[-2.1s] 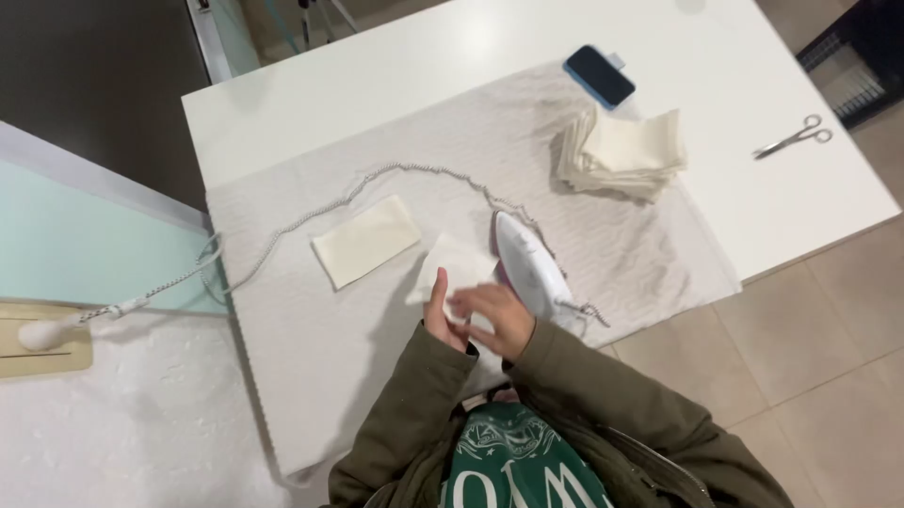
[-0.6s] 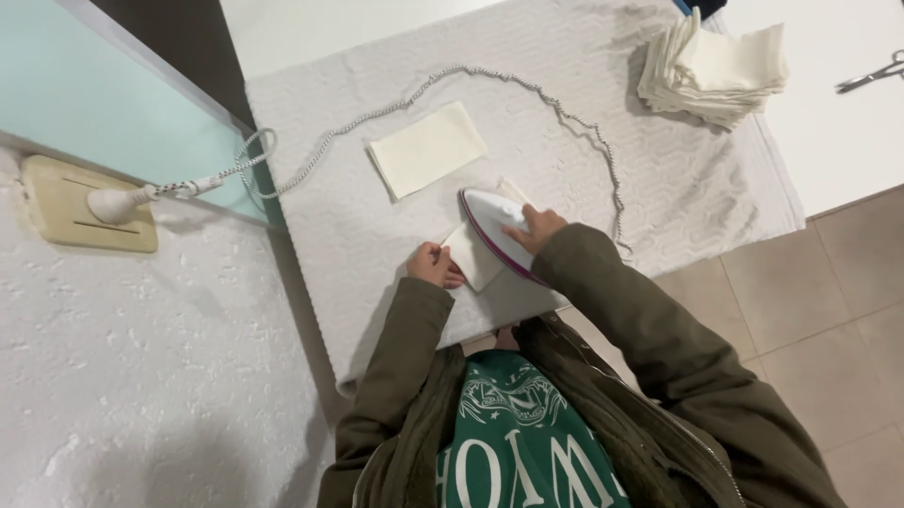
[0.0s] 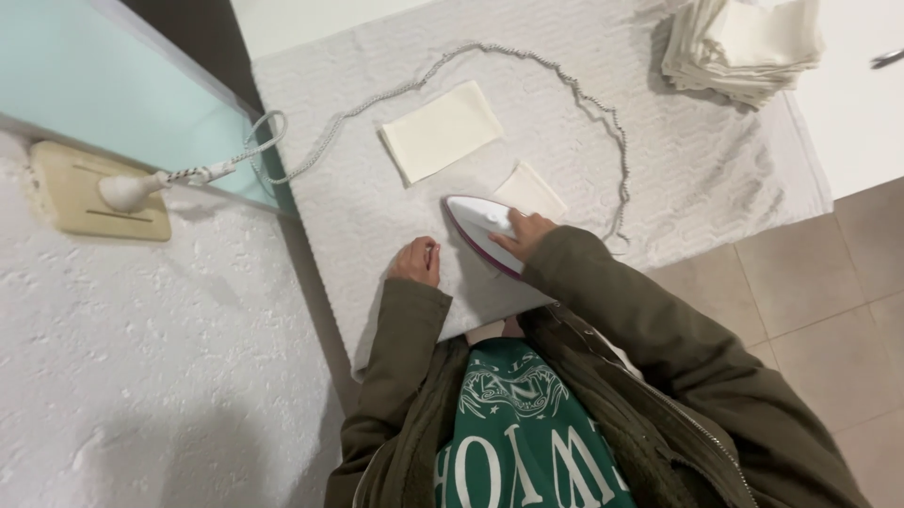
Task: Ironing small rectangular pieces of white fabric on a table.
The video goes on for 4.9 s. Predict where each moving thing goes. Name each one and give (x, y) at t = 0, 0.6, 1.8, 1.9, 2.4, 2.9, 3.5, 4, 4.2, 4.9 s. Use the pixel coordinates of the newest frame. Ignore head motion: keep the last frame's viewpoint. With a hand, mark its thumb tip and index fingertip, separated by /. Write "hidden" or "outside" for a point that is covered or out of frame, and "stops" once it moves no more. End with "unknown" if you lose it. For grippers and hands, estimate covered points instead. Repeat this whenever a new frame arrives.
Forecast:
white and purple clothes iron: (490, 231) (486, 238) (484, 242) (496, 251) (495, 250) (502, 255) (518, 262) (502, 242) (519, 247) (523, 237)
left hand: (434, 247)/(430, 246) (438, 248)/(433, 246) (442, 249)/(438, 246) (442, 248)/(437, 246) (444, 251)/(440, 248) (445, 250)/(442, 248) (446, 249)/(442, 246) (447, 250)/(443, 247) (443, 249)/(440, 248) (474, 269)/(479, 247)
right hand: (489, 235)/(512, 224) (486, 240)/(509, 224) (493, 255)/(518, 237) (499, 258)/(522, 246) (504, 262)/(526, 245) (503, 263)/(530, 243) (526, 271)/(549, 257) (509, 254)/(534, 246) (521, 255)/(544, 247) (527, 243)/(552, 239)

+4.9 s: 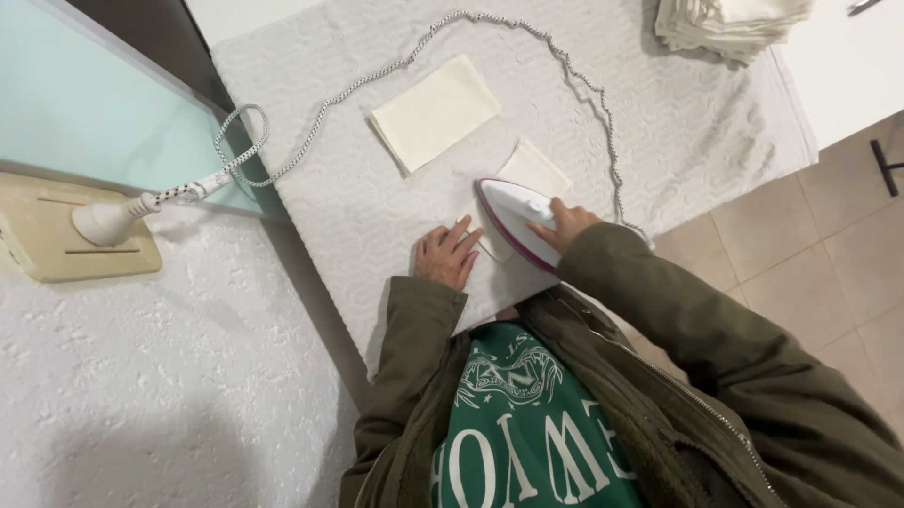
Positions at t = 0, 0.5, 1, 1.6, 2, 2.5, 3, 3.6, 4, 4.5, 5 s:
white and purple clothes iron: (523, 220) (531, 209) (528, 199) (531, 187) (534, 182) (541, 186) (506, 207) (498, 235) (486, 223) (502, 241) (490, 236)
left hand: (475, 257)/(479, 234) (476, 258)/(480, 236) (474, 257)/(480, 236) (472, 256)/(479, 236) (472, 256)/(479, 236) (471, 258)/(479, 240) (443, 248)/(445, 233) (438, 238)/(415, 205) stops
right hand: (527, 227)/(551, 220) (539, 216)/(562, 205) (533, 202)/(560, 194) (537, 192)/(564, 189) (539, 182)/(566, 176) (544, 182)/(572, 175) (511, 210)/(532, 201) (501, 239)/(527, 224) (496, 236)/(523, 221) (506, 247)/(530, 234) (498, 243)/(524, 229)

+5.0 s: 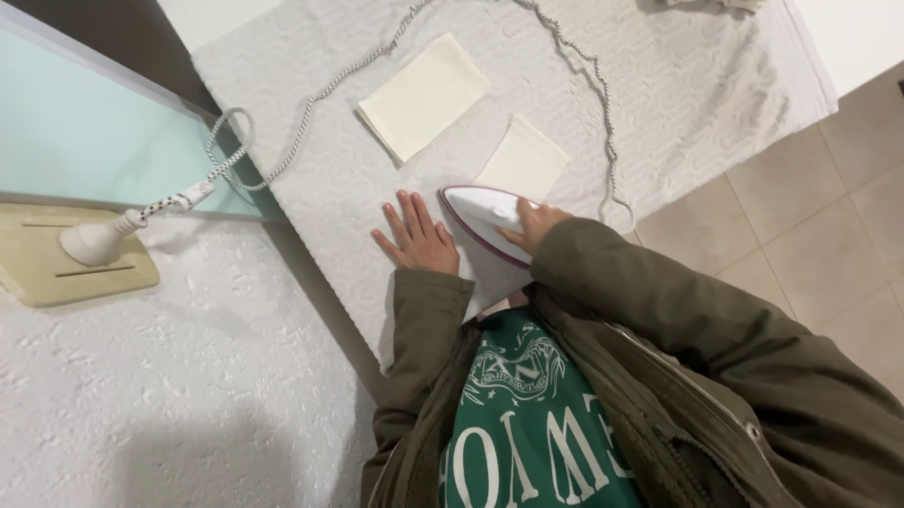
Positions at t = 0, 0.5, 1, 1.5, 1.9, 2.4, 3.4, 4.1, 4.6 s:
white and purple clothes iron: (492, 222) (502, 225) (490, 220) (510, 220) (505, 201) (519, 196) (526, 167) (530, 157) (523, 138)
left hand: (438, 224)/(412, 194) (436, 224)/(412, 194) (437, 225)/(412, 195) (436, 224)/(412, 195) (436, 226)/(411, 195) (434, 225)/(409, 196) (491, 226)/(470, 189) stops
right hand: (500, 229)/(526, 212) (506, 235)/(531, 217) (496, 228)/(522, 208) (514, 226)/(538, 209) (512, 215)/(538, 201) (521, 204)/(547, 190) (528, 172)/(556, 164) (533, 153)/(563, 146) (523, 124)/(552, 128)

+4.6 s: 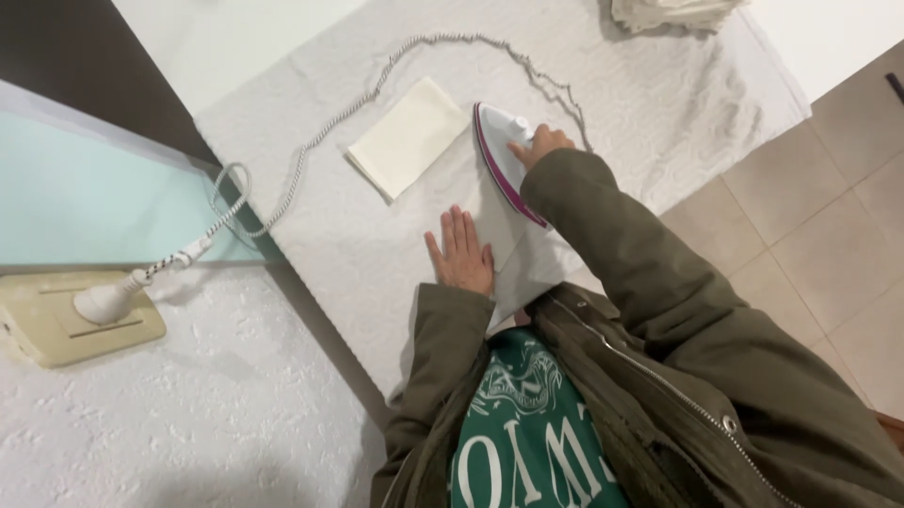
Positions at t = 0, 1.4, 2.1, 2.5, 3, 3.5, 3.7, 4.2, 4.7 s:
white and purple clothes iron: (510, 155) (533, 167) (519, 201) (518, 194) (518, 188) (531, 187) (552, 169) (586, 121) (586, 121)
small white fabric rectangle: (494, 219) (494, 219) (494, 219) (494, 219) (494, 219) (494, 219) (499, 207) (497, 201) (450, 201)
left hand: (488, 244)/(464, 209) (486, 242)/(462, 207) (494, 223)/(468, 193) (495, 226)/(467, 196) (497, 226)/(468, 197) (494, 223)/(466, 194) (492, 211)/(465, 182) (500, 200)/(487, 193) (450, 218)/(432, 193)
right hand: (509, 142)/(538, 144) (535, 161)/(564, 151) (520, 198)/(539, 177) (517, 187)/(540, 165) (520, 184)/(542, 165) (527, 179)/(553, 161) (549, 158)/(575, 142) (525, 214)/(524, 170) (469, 210)/(456, 186)

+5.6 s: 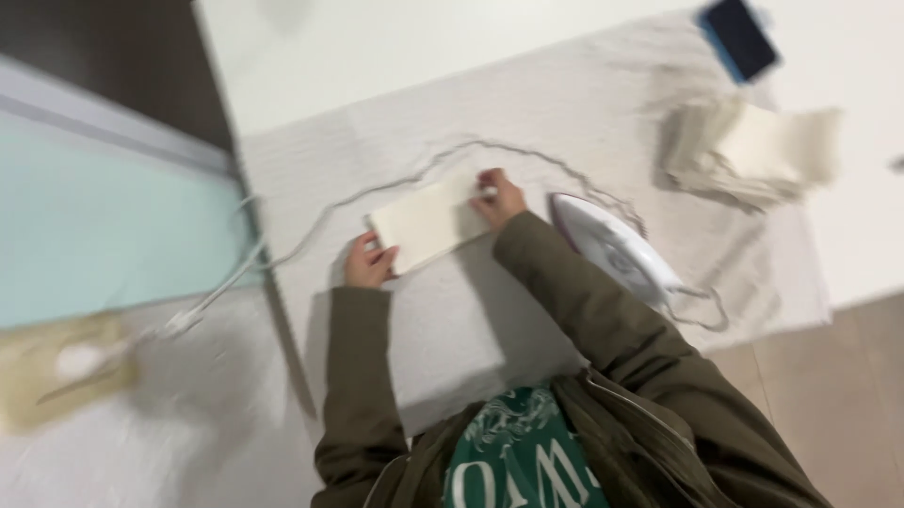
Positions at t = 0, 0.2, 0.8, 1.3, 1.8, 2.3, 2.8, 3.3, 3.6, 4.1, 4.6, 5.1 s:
white and purple clothes iron: (614, 247) (614, 247) (614, 247) (614, 247) (614, 247) (614, 247) (573, 242) (502, 318) (500, 306) (522, 297) (529, 298) (532, 297)
small white fabric rectangle: (777, 144) (777, 144) (753, 103) (548, 266) (472, 322) (465, 298) (473, 306) (499, 313) stops
left hand: (394, 248)/(381, 233) (383, 269)/(376, 255) (389, 274)/(393, 265) (549, 260)/(520, 202) (445, 302)/(461, 267) (423, 289)/(427, 282) (419, 290)/(418, 295) (411, 296)/(409, 303) (410, 300)/(410, 305) (486, 316)/(483, 280) (490, 312)/(481, 275) (488, 308)/(481, 274)
right hand: (472, 199)/(482, 176) (582, 175)/(579, 164) (741, 107)/(745, 107) (546, 269)/(546, 248) (498, 306)/(504, 284) (503, 267)/(509, 250) (578, 216)/(600, 199) (508, 302)/(525, 291) (504, 287)/(523, 279) (518, 273)/(538, 265) (518, 272)/(538, 259) (519, 265)/(538, 258)

